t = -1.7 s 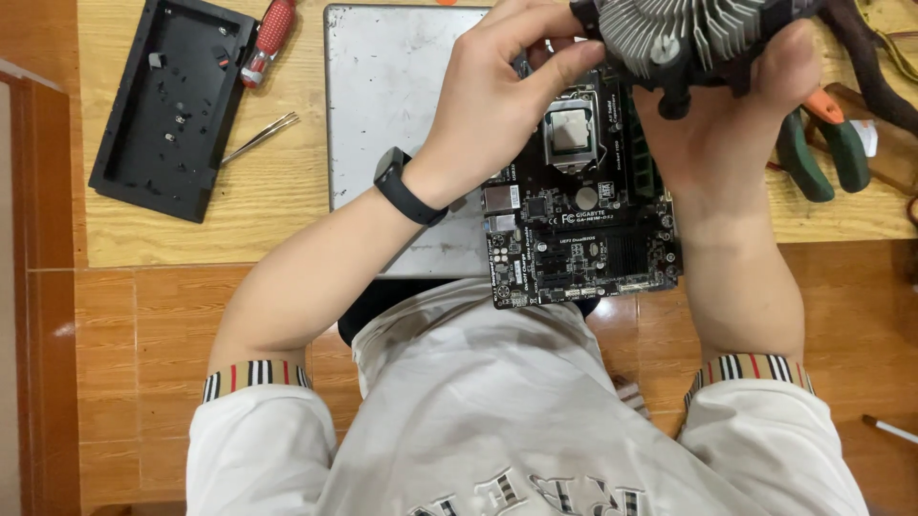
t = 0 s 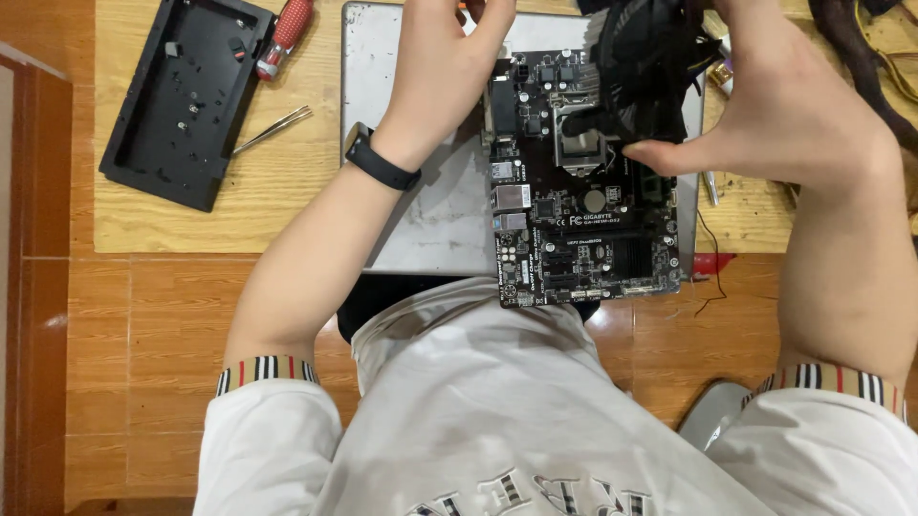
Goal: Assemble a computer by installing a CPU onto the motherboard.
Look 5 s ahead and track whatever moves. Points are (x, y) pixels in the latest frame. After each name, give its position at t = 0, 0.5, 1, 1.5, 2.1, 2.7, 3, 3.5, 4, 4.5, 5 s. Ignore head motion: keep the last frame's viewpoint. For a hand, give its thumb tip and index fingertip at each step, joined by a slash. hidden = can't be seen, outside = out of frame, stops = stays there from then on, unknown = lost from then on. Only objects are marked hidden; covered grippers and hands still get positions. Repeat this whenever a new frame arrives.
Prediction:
CPU cooler with black fan: (645, 64) (604, 112) (596, 123) (587, 126) (593, 126) (596, 127) (599, 121) (595, 119) (592, 118) (586, 108) (620, 108)
black Gigabyte motherboard: (582, 179) (582, 179) (582, 179) (582, 179) (582, 179) (582, 179) (582, 179) (582, 179) (582, 179) (584, 173) (602, 175)
left hand: outside/(492, 16) outside/(494, 14) outside/(498, 13) outside outside outside outside outside (544, 2)/outside (552, 96)/(571, 21) (624, 182)/(679, 23)
right hand: (642, 152)/outside (610, 184)/(592, 22) (601, 199)/(575, 43) (593, 197)/(561, 45) (598, 201)/(567, 49) (596, 204)/(575, 57) (603, 200)/(586, 56) (602, 191)/(587, 45) (605, 190)/(579, 32) (608, 182)/(577, 33) (658, 302)/(702, 197)

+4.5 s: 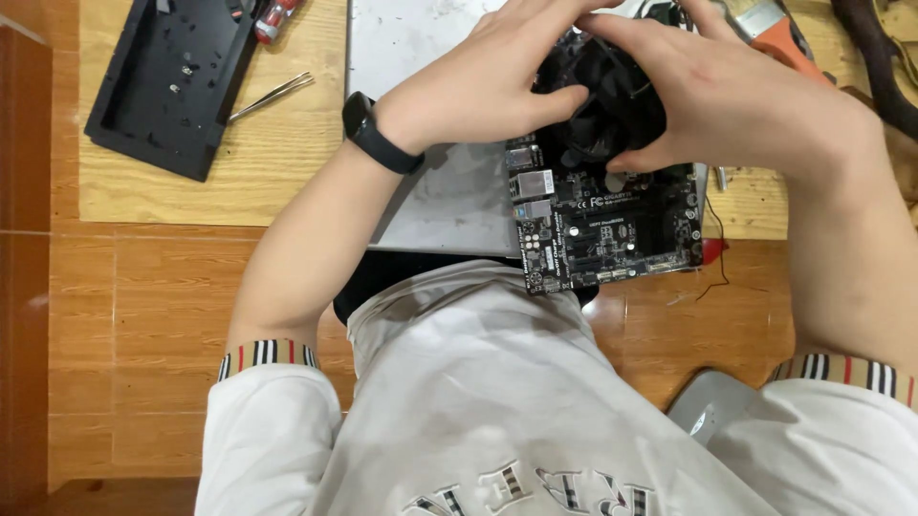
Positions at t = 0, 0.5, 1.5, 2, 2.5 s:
CPU cooler with black fan: (604, 97) (637, 98) (641, 95) (639, 79) (635, 92)
black Gigabyte motherboard: (598, 163) (614, 165) (608, 167) (620, 161) (612, 165)
left hand: (570, 85)/(593, 10) (637, 172)/(701, 13) (630, 151)/outside (653, 137)/(675, 42) (639, 145)/(635, 64)
right hand: (622, 172)/(599, 22) (665, 295)/(712, 190) (697, 280)/(708, 233) (751, 245)/(752, 235) (744, 256)/(744, 252)

